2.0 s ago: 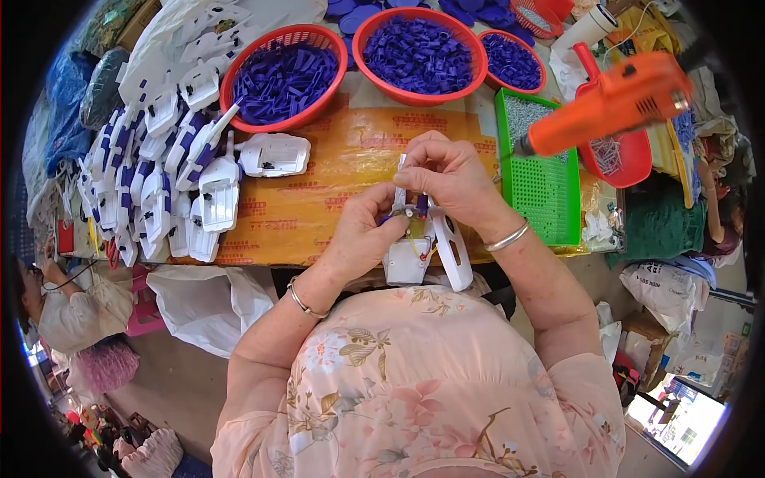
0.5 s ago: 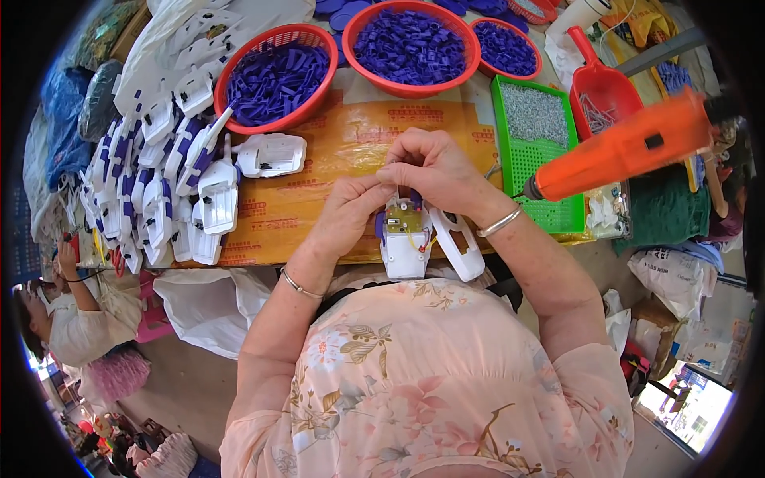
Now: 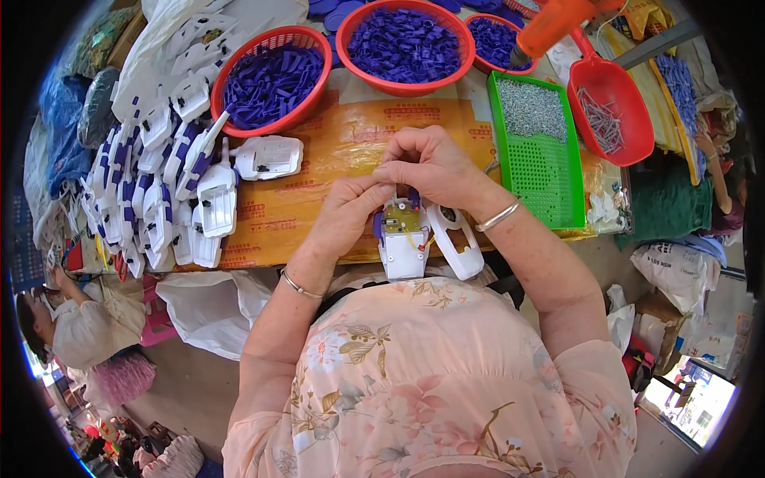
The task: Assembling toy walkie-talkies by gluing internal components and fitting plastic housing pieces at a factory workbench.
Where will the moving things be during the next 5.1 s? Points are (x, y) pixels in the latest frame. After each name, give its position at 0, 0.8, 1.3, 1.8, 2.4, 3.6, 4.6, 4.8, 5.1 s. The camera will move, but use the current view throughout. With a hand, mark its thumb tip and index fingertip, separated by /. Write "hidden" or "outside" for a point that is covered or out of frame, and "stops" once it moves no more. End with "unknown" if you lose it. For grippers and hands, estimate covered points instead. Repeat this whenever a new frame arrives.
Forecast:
orange electric screwdriver: (559, 20) (559, 20) (603, 110) (627, 127) (615, 127) (619, 147) (504, 115) stops
left hand: (393, 184)/(408, 184) (390, 185)/(403, 193) (388, 184)/(402, 192) (375, 183)/(388, 191) (373, 184)/(385, 191) (386, 183)/(397, 193) (393, 178)/(406, 193) stops
right hand: (381, 171)/(392, 176) (675, 157)/(693, 127) (608, 132)/(572, 71) (601, 144)/(596, 112) (594, 114)/(599, 122) (582, 162)/(567, 124) (409, 179)/(430, 135) (407, 182)/(431, 130) (410, 182)/(434, 127)

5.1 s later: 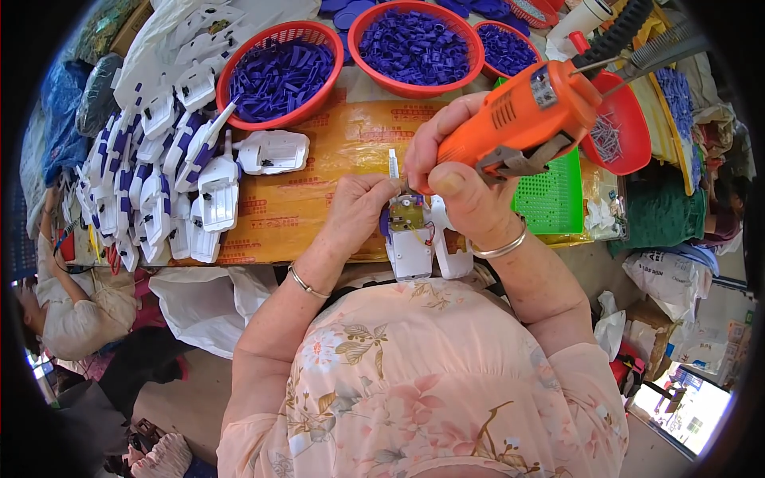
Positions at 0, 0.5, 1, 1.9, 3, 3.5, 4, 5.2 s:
orange electric screwdriver: (516, 122) (513, 122) (513, 123) (510, 120) (552, 112) (596, 44) stops
left hand: (397, 179)/(409, 195) (397, 178)/(408, 195) (397, 176)/(406, 196) (396, 176)/(405, 196) (390, 185)/(401, 187) (405, 225)/(418, 190) (402, 208)/(413, 189) (402, 206)/(414, 183)
right hand: (428, 181)/(448, 129) (421, 181)/(442, 135) (421, 180)/(442, 135) (419, 182)/(438, 135) (491, 166)/(488, 103) (434, 180)/(433, 168) (435, 179)/(429, 171) (432, 168)/(425, 165)

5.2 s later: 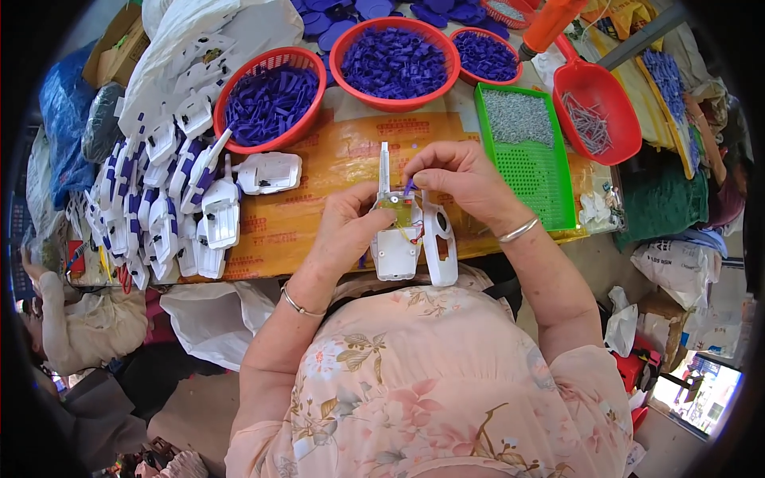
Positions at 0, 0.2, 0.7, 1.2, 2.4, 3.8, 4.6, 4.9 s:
white walkie-talkie back housing with circuit board: (396, 237) (396, 238) (394, 242) (392, 238) (369, 192) (382, 199) stops
white walkie-talkie front housing with speaker: (439, 241) (439, 241) (439, 241) (439, 241) (399, 223) (404, 199) stops
purple plastic knob: (408, 186) (411, 187) (409, 199) (403, 193) (362, 147) (380, 158) (385, 163) (390, 162)
left hand: (392, 216)/(403, 193) (392, 217)/(402, 194) (395, 219)/(405, 198) (389, 214)/(399, 192) (355, 181)/(369, 159) (385, 199)/(389, 169) (397, 205)/(394, 169) (389, 210)/(393, 177)
right hand: (417, 177)/(410, 175) (420, 179)/(409, 176) (417, 193)/(404, 189) (409, 192)/(400, 187) (426, 216)/(438, 213) (392, 229)/(415, 172) stops

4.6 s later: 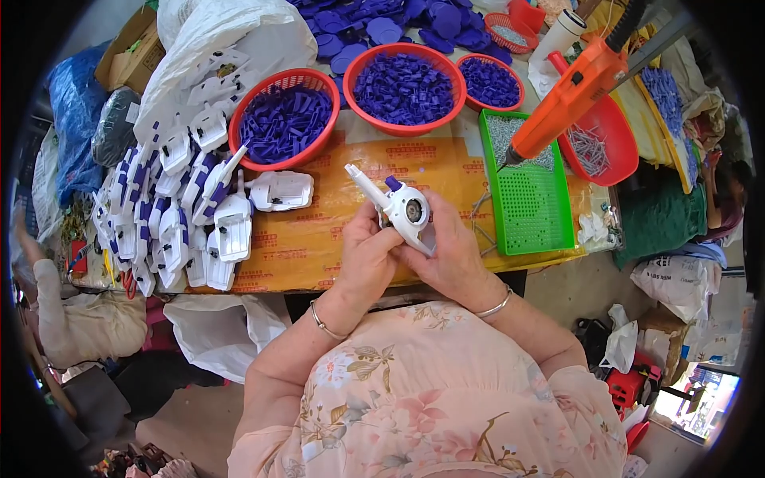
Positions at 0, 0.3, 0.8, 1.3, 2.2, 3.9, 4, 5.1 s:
white walkie-talkie back housing with circuit board: (391, 219) (393, 216) (419, 210) (410, 214) (404, 215) (398, 219) (396, 220) (422, 246)
white walkie-talkie front housing with speaker: (414, 217) (417, 216) (439, 206) (435, 210) (429, 212) (427, 215) (423, 216) (414, 232)
purple plastic knob: (393, 184) (397, 183) (406, 179) (415, 176) (407, 177) (402, 183) (397, 187) (390, 202)
purple plastic side button: hidden hidden (370, 262) (376, 243) (386, 224) (393, 222) (390, 226) (388, 240)
left hand: (405, 225)/(403, 191) (397, 229)/(402, 198) (374, 271)/(366, 255) (373, 248)/(380, 232) (383, 229)/(385, 208) (398, 228)/(393, 205) (398, 232)/(395, 204) (406, 253)/(404, 201)
right hand: (400, 248)/(427, 187) (402, 243)/(424, 189) (419, 233)/(444, 184) (415, 237)/(439, 188) (409, 240)/(435, 187) (407, 248)/(431, 186) (409, 251)/(427, 189) (415, 260)/(427, 203)

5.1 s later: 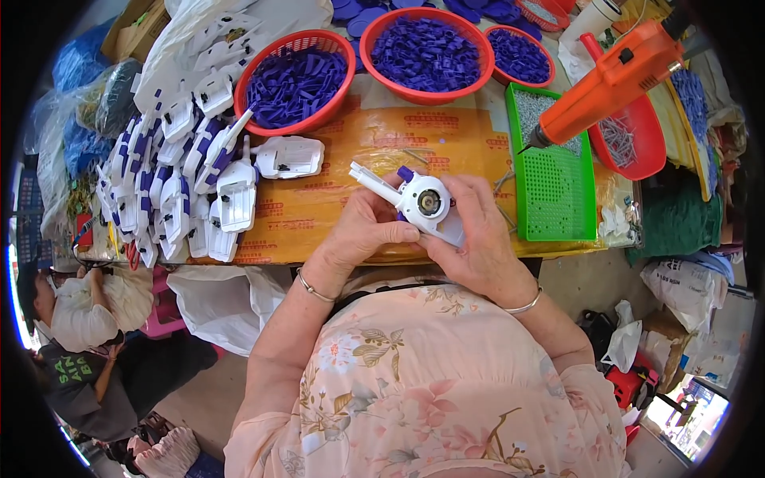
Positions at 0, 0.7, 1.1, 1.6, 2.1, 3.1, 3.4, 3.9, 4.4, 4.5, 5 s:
white walkie-talkie back housing with circuit board: (438, 225) (436, 228) (433, 225) (433, 224) (425, 199) (386, 204) (386, 217) (382, 183) (419, 216) stops
white walkie-talkie front housing with speaker: (430, 209) (427, 212) (425, 209) (425, 209) (421, 206) (379, 225) (376, 242) (373, 178) (407, 205) (412, 211) (419, 204)
purple plastic knob: (405, 174) (402, 176) (400, 174) (400, 177) (398, 186) (313, 206) (302, 228) (316, 157) (367, 163) (382, 179) (425, 155)
purple plastic side button: (402, 216) hidden hidden hidden hidden hidden hidden (349, 208) (364, 202) (368, 200) (382, 195)
left hand: (419, 232)/(421, 175) (419, 241)/(420, 175) (417, 239)/(417, 173) (420, 239)/(420, 172) (426, 227)/(419, 174) (360, 244)/(339, 178) (360, 265)/(329, 190) (345, 176)/(349, 165) (394, 212)/(386, 179) (402, 229)/(393, 187) (409, 213)/(401, 171)
right hand: (428, 238)/(446, 179) (434, 246)/(446, 181) (431, 242)/(447, 179) (435, 242)/(446, 181) (435, 235)/(440, 182) (435, 238)/(432, 214) (429, 249)/(430, 235) (420, 170)/(410, 193) (435, 184)/(427, 159) (420, 214)/(414, 175) (431, 191)/(419, 172)

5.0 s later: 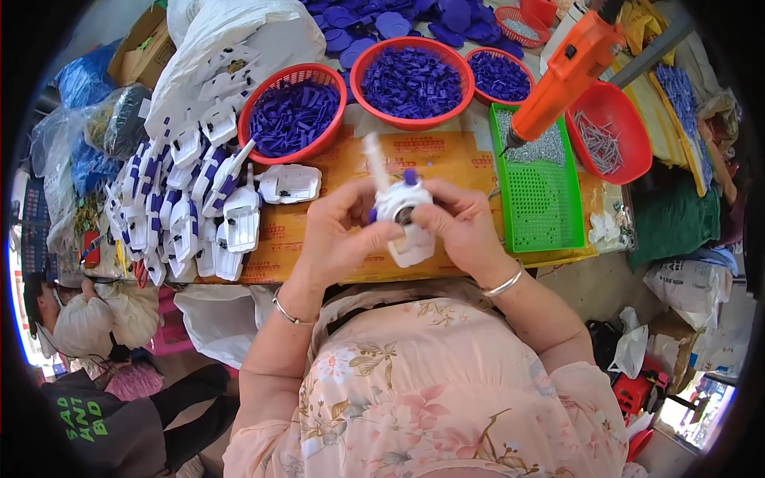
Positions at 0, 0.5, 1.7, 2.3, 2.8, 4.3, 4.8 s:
white walkie-talkie back housing with circuit board: (409, 239) (400, 211) (388, 290) (401, 295) (404, 307) (364, 245) (363, 255)
white walkie-talkie front housing with speaker: (406, 222) (416, 203) (390, 277) (404, 282) (408, 296) (360, 235) (359, 243)
purple plastic knob: (410, 177) (434, 156) (406, 236) (421, 238) (429, 254) (348, 196) (349, 203)
purple plastic side button: (373, 215) (397, 183) (367, 257) (377, 266) (381, 282) hidden hidden
small purple antenna cap: hidden hidden hidden (528, 179) (417, 201) (318, 173) (319, 178)
left hand: (397, 231)/(390, 193) (409, 249)/(406, 236) (395, 212)/(399, 221) (409, 217)/(414, 215) (422, 232)/(426, 233) (344, 206)/(361, 198) (349, 215)/(363, 207)
right hand: (417, 210)/(406, 193) (437, 184)/(416, 175) (501, 91)/(507, 95) (530, 178)/(524, 164) (422, 198)/(415, 195) (334, 118)/(330, 114) (396, 41)/(394, 44)

